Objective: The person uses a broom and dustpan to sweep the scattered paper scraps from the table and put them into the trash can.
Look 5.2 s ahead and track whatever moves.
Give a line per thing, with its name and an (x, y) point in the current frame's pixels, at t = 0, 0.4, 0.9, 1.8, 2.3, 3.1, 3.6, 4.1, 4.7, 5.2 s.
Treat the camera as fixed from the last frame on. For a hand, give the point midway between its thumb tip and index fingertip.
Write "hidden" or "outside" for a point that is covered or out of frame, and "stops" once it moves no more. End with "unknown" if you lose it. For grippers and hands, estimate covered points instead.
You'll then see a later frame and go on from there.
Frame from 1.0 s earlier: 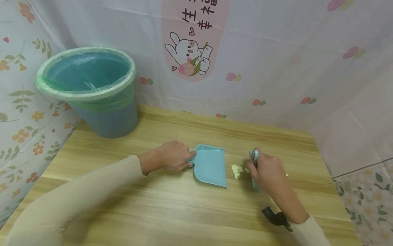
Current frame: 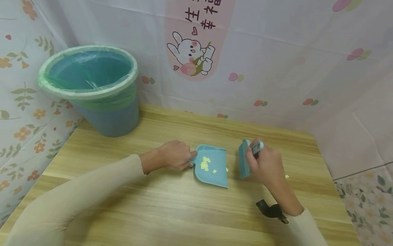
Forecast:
light blue dustpan: (211, 166) (211, 166) (213, 166) (211, 139) (195, 119) (146, 76) (111, 63) (90, 62) (86, 64) (93, 64)
pile of yellow paper scraps: (206, 164) (206, 164) (208, 164) (205, 138) (189, 120) (140, 80) (107, 68) (86, 66) (91, 80) hidden
left hand: (193, 162) (193, 162) (195, 162) (188, 137) (169, 120) (114, 82) (78, 70) (56, 66) (58, 61) (54, 54)

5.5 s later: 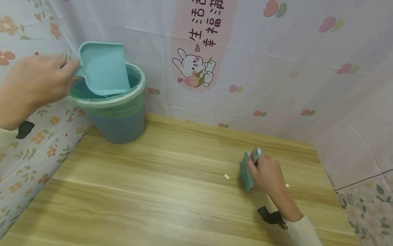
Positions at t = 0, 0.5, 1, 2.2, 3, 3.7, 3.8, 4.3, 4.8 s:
light blue dustpan: (104, 68) (106, 64) (145, 81) (204, 168) (206, 171) stops
small blue hand brush: (248, 171) (248, 171) (248, 170) (248, 171) (248, 170) (268, 167) (279, 168) (300, 179) (261, 171)
left hand: (74, 69) (70, 76) (115, 92) (185, 166) (188, 168) stops
right hand: (254, 160) (254, 160) (254, 160) (253, 160) (255, 160) (276, 157) (288, 158) (302, 173) (263, 166)

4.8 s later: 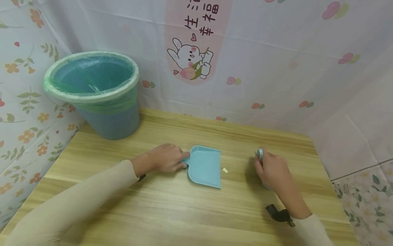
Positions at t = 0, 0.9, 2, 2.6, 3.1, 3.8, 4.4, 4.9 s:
light blue dustpan: (204, 167) (204, 167) (205, 167) (207, 157) (204, 135) (187, 107) (144, 78) (110, 67)
small blue hand brush: (260, 165) (221, 159) (240, 162) stops
small yellow paper scrap: (225, 170) (225, 170) (225, 170) (196, 163) (193, 142) (176, 116) (136, 90) (124, 89)
small yellow paper scrap: (286, 178) (286, 178) (286, 178) (194, 164) (191, 143) (174, 118) (133, 91) (121, 90)
left hand: (187, 164) (187, 163) (187, 163) (188, 154) (183, 133) (161, 106) (116, 82) (79, 70)
right hand: (262, 161) (229, 150) (246, 150) stops

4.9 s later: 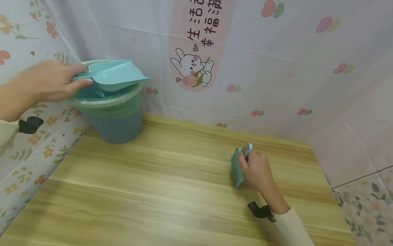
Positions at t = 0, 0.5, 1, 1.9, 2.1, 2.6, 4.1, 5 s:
light blue dustpan: (117, 74) (98, 73) (98, 70) (97, 62) (97, 59) (118, 68) (205, 156) (209, 170)
small yellow paper scrap: (129, 94) (117, 93) (104, 92) hidden hidden hidden hidden hidden
small yellow paper scrap: (126, 95) (113, 93) (99, 91) hidden hidden hidden hidden hidden
left hand: (88, 76) (68, 74) (70, 63) (68, 64) (64, 69) (88, 76) (183, 155) (192, 166)

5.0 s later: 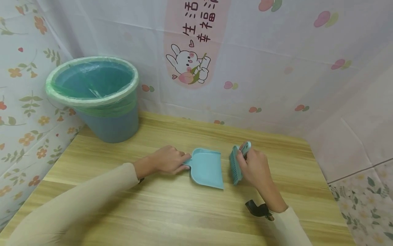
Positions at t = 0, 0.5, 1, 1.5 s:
small blue hand brush: (236, 164) (238, 164) (222, 160) (214, 166)
right hand: (243, 154) (243, 153) (229, 169) (215, 180)

